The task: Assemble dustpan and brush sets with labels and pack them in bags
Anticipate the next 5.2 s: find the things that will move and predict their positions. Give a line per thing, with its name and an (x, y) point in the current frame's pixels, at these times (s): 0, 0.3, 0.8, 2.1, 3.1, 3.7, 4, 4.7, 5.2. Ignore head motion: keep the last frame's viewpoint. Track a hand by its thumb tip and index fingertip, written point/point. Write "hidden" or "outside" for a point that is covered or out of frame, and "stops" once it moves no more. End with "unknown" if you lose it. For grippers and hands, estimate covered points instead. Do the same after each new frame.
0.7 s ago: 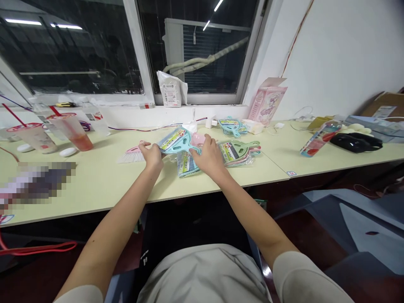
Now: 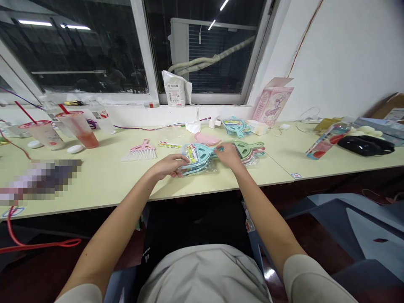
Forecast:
pink dustpan: (205, 139) (205, 139) (205, 139) (195, 135) (199, 124) (184, 115) (186, 111) (174, 110) (173, 114)
pink brush with white bristles: (141, 151) (141, 151) (141, 151) (137, 144) (133, 145) (132, 147) (132, 140) (156, 86) (159, 100)
left hand: (190, 165)/(189, 164) (183, 164)/(187, 162) (166, 154)/(168, 152) (152, 150)/(150, 147) (155, 151)/(150, 149) (151, 152)/(149, 150) (149, 146)/(152, 147) (174, 133)/(182, 126) (186, 138)/(195, 136)
right hand: (216, 150)/(216, 149) (214, 150)/(214, 148) (220, 142)/(220, 142) (203, 148)/(202, 144) (206, 127)/(207, 125) (198, 130)/(199, 126) (199, 126)/(201, 125) (188, 134)/(185, 127) (192, 131)/(187, 131)

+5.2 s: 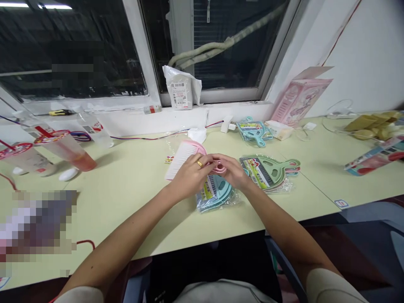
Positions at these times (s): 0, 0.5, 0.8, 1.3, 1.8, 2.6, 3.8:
pink dustpan: (194, 151) (201, 158) (199, 164) (201, 165) (202, 166) (221, 146) (220, 155)
pink brush with white bristles: (185, 161) (194, 159) (193, 162) (195, 163) (196, 166) (215, 147) (214, 156)
yellow-green paper label: (169, 159) hidden hidden hidden hidden (184, 164) (171, 171)
left hand: (207, 169)/(219, 165) (186, 160)/(180, 146) (187, 162)/(185, 156) (190, 164)/(186, 156) (189, 165)/(186, 158) (178, 166)/(180, 159) (160, 164)/(159, 160)
right hand: (217, 162)/(207, 159) (220, 161)/(219, 156) (217, 169)/(215, 160) (219, 166)/(217, 160) (217, 166)/(215, 159) (239, 144)/(243, 145) (239, 147)/(242, 148)

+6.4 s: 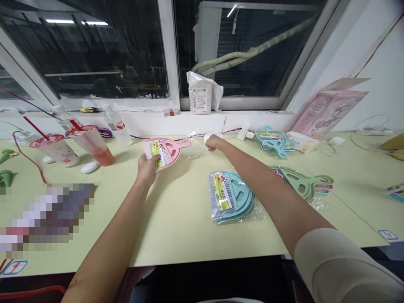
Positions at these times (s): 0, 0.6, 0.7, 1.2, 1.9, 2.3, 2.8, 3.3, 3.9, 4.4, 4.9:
pink dustpan: (166, 153) (187, 155) (189, 156) (194, 160) (198, 160) (200, 160) (207, 164) (212, 163) (218, 163) (217, 163) (200, 166)
pink brush with white bristles: (162, 154) (183, 155) (185, 156) (190, 160) (195, 160) (197, 161) (203, 164) (208, 162) (214, 162) (213, 162) (197, 165)
yellow-green paper label: (156, 154) (176, 156) (178, 157) (183, 160) (186, 159) (188, 160) (193, 163) (199, 161) (205, 162) (207, 162) (191, 165)
clear plastic bag: (196, 146) (242, 138) (246, 141) (246, 147) (238, 154) (239, 155) (236, 160) (226, 164) (222, 163) (215, 163) (197, 165)
left hand: (162, 154)/(158, 150) (181, 157)/(178, 153) (182, 159)/(180, 154) (187, 162)/(186, 158) (193, 162)/(187, 156) (195, 162)/(188, 155) (200, 165)/(193, 158) (205, 160)/(204, 158) (203, 161)/(206, 156) (196, 155)/(198, 157) (179, 156)/(175, 157)
right hand: (203, 144)/(207, 142) (258, 141)/(264, 140) (261, 144)/(267, 142) (258, 154)/(263, 152) (247, 154)/(249, 149) (245, 153)/(249, 147) (239, 157)/(241, 150) (236, 159)/(237, 155) (239, 157)/(238, 153) (241, 159)/(237, 155) (227, 168)/(224, 170)

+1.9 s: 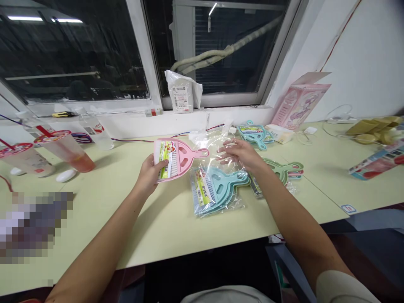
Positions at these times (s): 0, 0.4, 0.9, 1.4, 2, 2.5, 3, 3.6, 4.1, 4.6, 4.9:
pink dustpan: (178, 158) (180, 159) (186, 162) (191, 160) (197, 160) (197, 160) (182, 164) (168, 169) (164, 165) (169, 165) (175, 169)
pink brush with white bristles: (174, 159) (176, 160) (182, 162) (187, 160) (193, 160) (193, 160) (178, 164) (165, 169) (158, 168) (166, 168) (170, 168)
yellow-green paper label: (165, 159) (167, 159) (172, 162) (178, 160) (185, 160) (187, 160) (173, 164) (159, 170) (154, 171) (161, 166) (166, 167)
clear plastic bag: (213, 150) (212, 150) (209, 156) (201, 160) (199, 160) (192, 160) (177, 163) (164, 170) (161, 169) (166, 167) (171, 167)
left hand: (172, 161)/(167, 155) (173, 161)/(168, 155) (179, 163)/(173, 157) (184, 158)/(184, 157) (182, 159)/(186, 155) (175, 154)/(177, 156) (160, 156)/(157, 157) (144, 164)/(146, 165) (146, 165)/(149, 164) (158, 171)/(159, 160) (162, 172)/(162, 169)
right hand: (223, 149)/(226, 144) (221, 148)/(225, 142) (215, 152)/(217, 145) (214, 155)/(214, 151) (217, 152)/(216, 149) (221, 155)/(216, 151) (208, 164)/(204, 166) (186, 166)/(182, 161) (155, 179)/(152, 179) (167, 176)/(164, 176) (169, 175)/(167, 171)

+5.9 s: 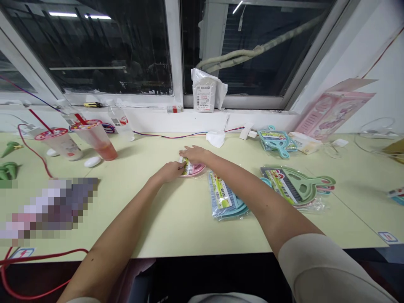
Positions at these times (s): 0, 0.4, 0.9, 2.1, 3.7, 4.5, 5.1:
bagged blue dustpan and brush set: (226, 194) (226, 194) (226, 194) (231, 182) (232, 174) stops
stack of bagged blue dustpan sets: (230, 213) (230, 213) (230, 213) (237, 200) (260, 219) stops
green-topped stack of bagged dustpan sets: (295, 186) (295, 186) (295, 186) (295, 186) (295, 186) (284, 187) (280, 187)
pink dustpan: (195, 167) (195, 169) (196, 169) (202, 160) stops
pink brush with white bristles: (192, 167) (192, 169) (192, 169) (197, 159) stops
yellow-green paper label: (187, 167) (187, 170) (187, 169) (194, 160) stops
clear plastic bag: (192, 167) (192, 169) (192, 169) (199, 160) stops
left hand: (183, 170)/(187, 168) (181, 170)/(187, 168) (181, 176)/(183, 166) (186, 168)/(185, 160) (175, 162)/(175, 161) (179, 165)/(178, 165) (187, 169)/(185, 171)
right hand: (191, 160)/(179, 156) (185, 161)/(179, 155) (185, 161)/(180, 153) (231, 207)/(227, 180) (341, 165)/(332, 169) (299, 168)/(299, 168) (292, 165)/(296, 167)

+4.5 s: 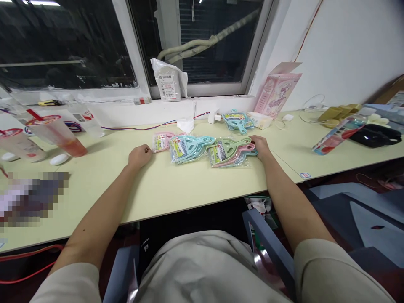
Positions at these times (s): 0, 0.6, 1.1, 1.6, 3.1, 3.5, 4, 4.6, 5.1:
pink dustpan: (165, 141) (165, 141) (165, 141) (165, 141) (178, 126) (191, 133) (192, 133) (188, 135) (186, 136)
pink brush with white bristles: (162, 142) (162, 142) (162, 142) (162, 142) (174, 127) (187, 134) (188, 134) (185, 136) (183, 137)
yellow-green paper label: (158, 142) (158, 142) (158, 142) (158, 142) (166, 129) (181, 134) (182, 135) (178, 137) (176, 138)
clear plastic bag: (163, 142) (163, 142) (163, 142) (163, 142) (174, 127) (188, 134) (187, 133) (183, 136) (181, 138)
left hand: (150, 152)/(150, 152) (158, 154)/(157, 157) (158, 154)/(158, 157) (155, 150)/(156, 148) (158, 145)/(163, 146) (173, 151)/(179, 148) (171, 149)/(174, 149) (162, 153)/(167, 142) (163, 143)/(164, 148)
right hand: (249, 139)/(249, 139) (243, 137)/(247, 139) (244, 139)/(246, 140) (259, 131)/(256, 133) (189, 136)/(190, 133) (194, 136)/(196, 135) stops

